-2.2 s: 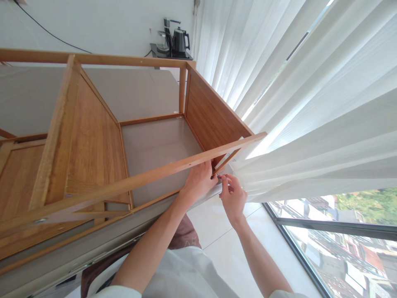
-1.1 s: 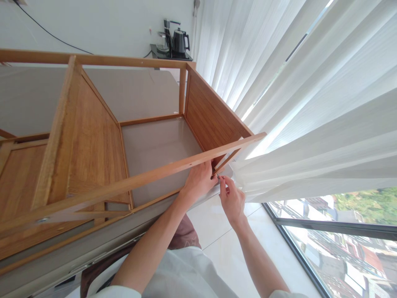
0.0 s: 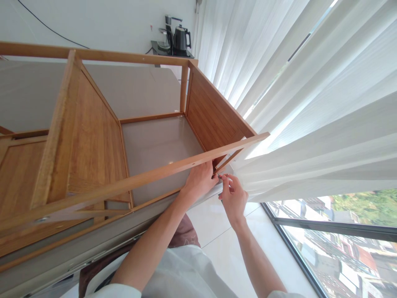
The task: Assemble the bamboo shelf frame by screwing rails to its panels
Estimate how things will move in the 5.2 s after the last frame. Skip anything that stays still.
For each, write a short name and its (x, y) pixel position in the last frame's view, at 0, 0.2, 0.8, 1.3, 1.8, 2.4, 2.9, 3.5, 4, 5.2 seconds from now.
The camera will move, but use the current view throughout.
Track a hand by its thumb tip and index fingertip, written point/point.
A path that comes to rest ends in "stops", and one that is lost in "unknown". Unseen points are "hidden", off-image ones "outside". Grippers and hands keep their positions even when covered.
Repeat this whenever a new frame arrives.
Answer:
small metal hex key: (221, 177) (220, 177) (221, 177) (222, 177) (223, 178) (221, 177) (221, 177) (222, 178) (200, 199) (37, 245)
left hand: (214, 173)/(214, 162) (214, 173)/(215, 163) (214, 173)/(214, 162) (215, 173)/(214, 162) (215, 173)/(213, 163) (215, 173)/(214, 164) (215, 173)/(214, 164) (215, 173)/(214, 162) (182, 239)/(184, 219) outside
right hand: (226, 179)/(223, 177) (225, 181)/(222, 178) (224, 181)/(221, 177) (228, 174)/(226, 177) (229, 176)/(227, 176) (225, 180)/(223, 177) (223, 180)/(221, 178) (225, 181)/(224, 177) (200, 202)/(202, 197) (47, 242)/(27, 243)

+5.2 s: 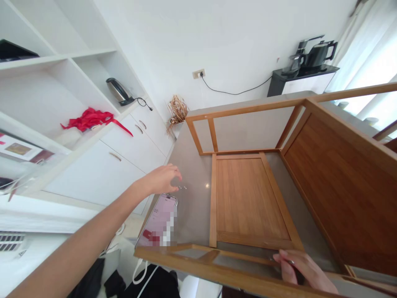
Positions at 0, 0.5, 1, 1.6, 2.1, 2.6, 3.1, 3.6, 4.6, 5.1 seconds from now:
small metal hex key: (282, 260) (280, 256) (278, 253) (276, 248) (274, 244) (274, 244) (274, 245) (275, 244) (293, 258) hidden
small metal screw: (182, 188) (184, 187) (176, 189) (166, 192) (167, 189) (171, 185) (170, 186) (169, 186) hidden hidden
left hand: (177, 189)/(180, 182) (186, 188)/(187, 189) (183, 168)/(177, 174) (168, 191)/(161, 194) (170, 188)/(165, 190) (172, 184)/(171, 186) (170, 186)/(169, 188) (172, 185)/(165, 187) unknown

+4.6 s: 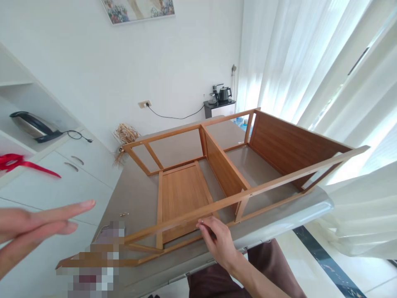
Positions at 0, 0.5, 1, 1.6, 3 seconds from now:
small metal hex key: (201, 223) (274, 247) (361, 202) (386, 173) (391, 165)
right hand: (203, 229)/(199, 227) (278, 249)/(273, 245) (381, 218)/(359, 208) outside/(383, 158) outside/(382, 167)

